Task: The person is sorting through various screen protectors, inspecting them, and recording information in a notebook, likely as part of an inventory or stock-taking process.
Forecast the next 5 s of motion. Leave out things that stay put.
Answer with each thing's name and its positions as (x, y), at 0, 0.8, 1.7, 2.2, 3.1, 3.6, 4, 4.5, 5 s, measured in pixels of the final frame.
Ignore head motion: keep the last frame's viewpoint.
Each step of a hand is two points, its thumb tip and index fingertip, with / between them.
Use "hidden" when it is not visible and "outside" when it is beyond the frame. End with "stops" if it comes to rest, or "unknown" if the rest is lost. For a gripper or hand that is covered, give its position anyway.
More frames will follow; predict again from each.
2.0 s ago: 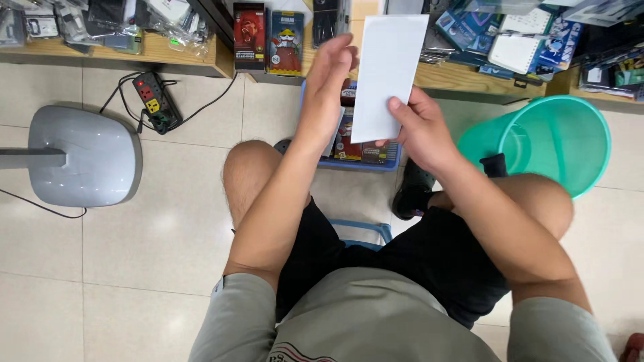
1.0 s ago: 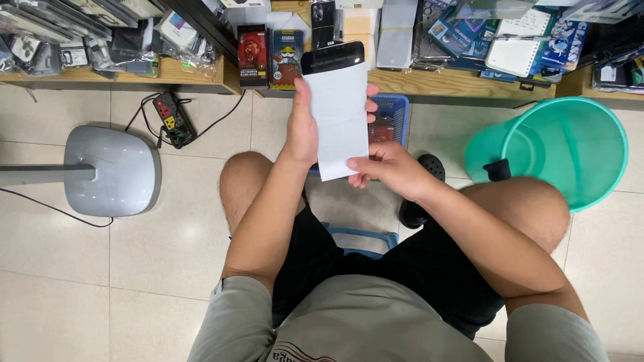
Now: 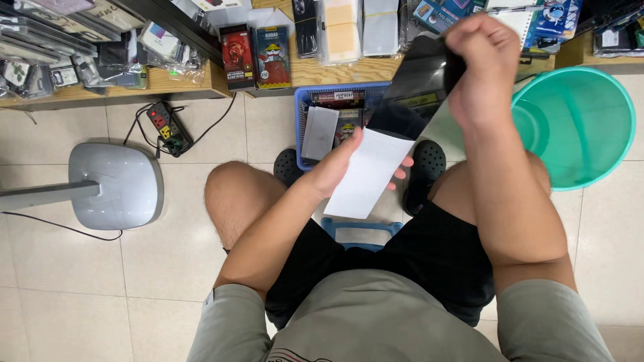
white paper sleeve: (367, 174) (349, 205) (328, 198) (294, 187) (337, 200) (323, 199) (334, 196) (311, 194) (312, 199)
black privacy screen protector: (415, 93) (360, 149) (332, 142) (293, 121) (343, 149) (338, 143) (342, 142) (316, 129) (321, 140)
left hand: (359, 129)/(407, 149) (334, 101)/(386, 116) (296, 96)/(354, 103) (238, 85)/(312, 82) (314, 111)/(346, 91) (297, 108)/(349, 91) (314, 110)/(347, 85) (273, 94)/(316, 71) (276, 99)/(332, 80)
right hand: (454, 41)/(453, 39) (365, 93)/(367, 99) (351, 155)/(334, 100) (332, 212)/(309, 177) (340, 170)/(322, 113) (356, 143)/(347, 83) (341, 164)/(328, 105) (328, 200)/(303, 154) (353, 179)/(334, 122)

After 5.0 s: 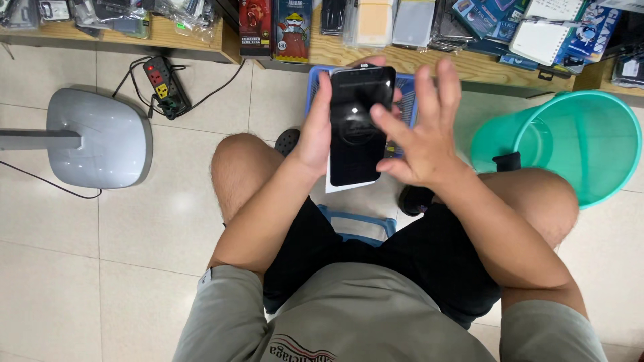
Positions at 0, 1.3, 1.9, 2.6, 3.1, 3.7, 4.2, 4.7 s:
white paper sleeve: (339, 187) (330, 175) (321, 178) (335, 185) (340, 194) (347, 197) (327, 181) (329, 175)
black privacy screen protector: (359, 126) (333, 105) (335, 107) (346, 119) (372, 138) (368, 141) (344, 108) (327, 105)
left hand: (321, 73)/(382, 62) (284, 55)/(343, 34) (287, 58)/(347, 38) (304, 63)/(366, 53) (345, 87)/(400, 84) (351, 86)/(397, 76) (302, 59)/(357, 43) (277, 53)/(337, 31)
right hand: (383, 172)/(375, 109) (354, 196)/(337, 152) (345, 211)/(325, 174) (366, 198)/(345, 154) (399, 156)/(394, 90) (362, 181)/(356, 117) (343, 216)/(322, 175) (369, 190)/(355, 145)

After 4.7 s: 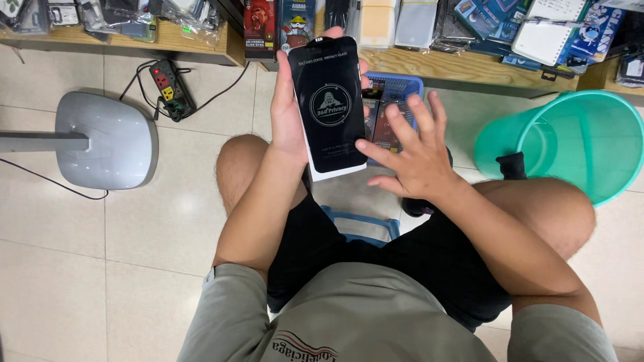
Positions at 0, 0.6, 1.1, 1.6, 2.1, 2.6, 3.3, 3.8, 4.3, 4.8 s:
white paper sleeve: (332, 174) (325, 183) (337, 178) (339, 186) (350, 179) (353, 162) (332, 98) (340, 97) (341, 99) (344, 102)
black privacy screen protector: (330, 105) (348, 126) (345, 110) (354, 122) (354, 113) (362, 108) (436, 69) (487, 65) (479, 58) (469, 54)
left hand: (281, 54)/(339, 32) (307, 70)/(372, 64) (305, 68)/(355, 46) (315, 75)/(372, 60) (330, 77)/(355, 55) (335, 100)/(355, 51) (308, 81)/(321, 37) (313, 78)/(331, 39) (316, 75)/(336, 44) (323, 75)/(341, 48)
right hand: (372, 188)/(358, 144) (464, 94)/(461, 95) (455, 99)/(476, 139) (431, 103)/(449, 131) (372, 148)/(388, 101) (345, 167)/(385, 91) (463, 121)/(420, 78) (527, 109)/(448, 103) (519, 94)/(427, 88) (512, 85)/(423, 84)

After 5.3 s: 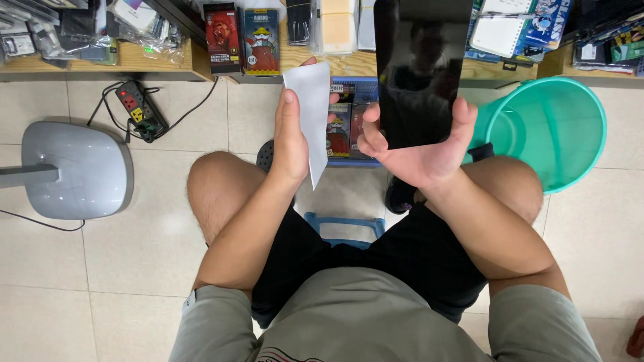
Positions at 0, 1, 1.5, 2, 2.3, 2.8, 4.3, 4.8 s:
white paper sleeve: (312, 119) (324, 134) (320, 141) (322, 143) (318, 139) (338, 161) (382, 184) (350, 135)
black privacy screen protector: (420, 68) (351, 81) (346, 101) (344, 115) (353, 111) (378, 137) (402, 103) (356, 82)
left hand: (286, 93)/(312, 64) (320, 106)/(323, 104) (320, 88)/(323, 94) (322, 103)/(332, 97) (323, 103)/(326, 99) (351, 121)/(360, 114) (388, 161)/(384, 162) (355, 107)/(352, 106)
right hand: (464, 102)/(384, 104) (348, 123)/(395, 73) (370, 153)/(370, 102) (364, 187)/(371, 113) (418, 125)/(396, 77) (413, 64)/(354, 63) (459, 51)/(388, 50) (399, 66)/(368, 68)

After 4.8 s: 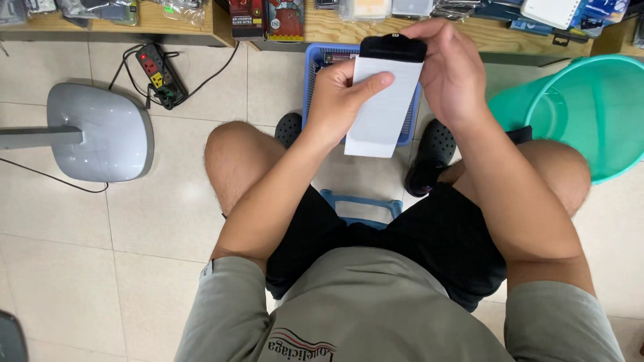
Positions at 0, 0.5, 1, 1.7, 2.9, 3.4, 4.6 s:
white paper sleeve: (380, 109) (361, 81) (369, 95) hidden hidden hidden hidden
stack of white sleeves: (333, 94) (333, 93) (334, 91) (341, 101) (366, 106) (371, 110) (411, 56)
red tempered glass box: hidden hidden hidden (322, 100) (322, 100) (322, 100) (365, 48)
left hand: (389, 77)/(385, 77) (364, 45)/(364, 39) (328, 105)/(315, 103) (340, 115)/(326, 97) (359, 95)/(352, 91) (383, 110)/(368, 82) (353, 43)/(364, 29)
right hand: (446, 30)/(408, 33) (373, 67)/(386, 20) (378, 84)/(385, 87) (342, 106)/(350, 106) (361, 103)/(366, 101) (367, 115)/(365, 114) (409, 49)/(412, 33)

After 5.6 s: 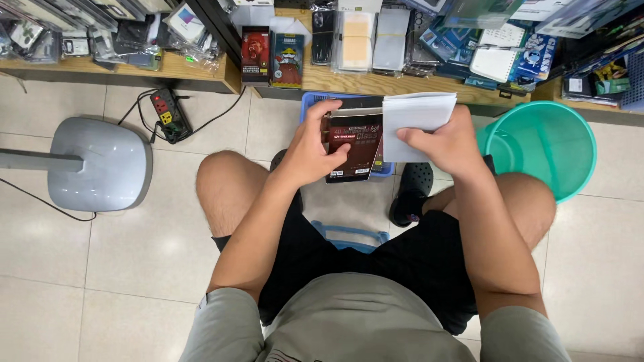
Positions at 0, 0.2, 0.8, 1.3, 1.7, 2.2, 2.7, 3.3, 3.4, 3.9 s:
stack of white sleeves: (415, 125) (409, 134) (425, 131) (437, 118) (435, 104) (397, 133) (372, 132) hidden hidden hidden
red tempered glass box: (353, 147) (352, 155) (362, 172) (360, 167) (371, 184) (367, 181) (359, 166) (359, 180) stops
left hand: (346, 151)/(337, 103) (354, 146)/(335, 104) (364, 167)/(368, 140) (363, 172)/(354, 149) (370, 181)/(354, 152) (375, 170)/(356, 133) (368, 153)/(349, 126) (363, 153)/(335, 120) (363, 152)/(338, 120) (370, 150)/(357, 120)
right hand: (400, 136)/(407, 119) (394, 142)/(394, 121) (417, 142)/(419, 129) (436, 113)/(421, 97) (445, 97)/(432, 85) (394, 137)/(397, 115) (410, 121)/(423, 106) (384, 135)/(401, 120) (387, 135)/(400, 114) (391, 131)/(388, 118)

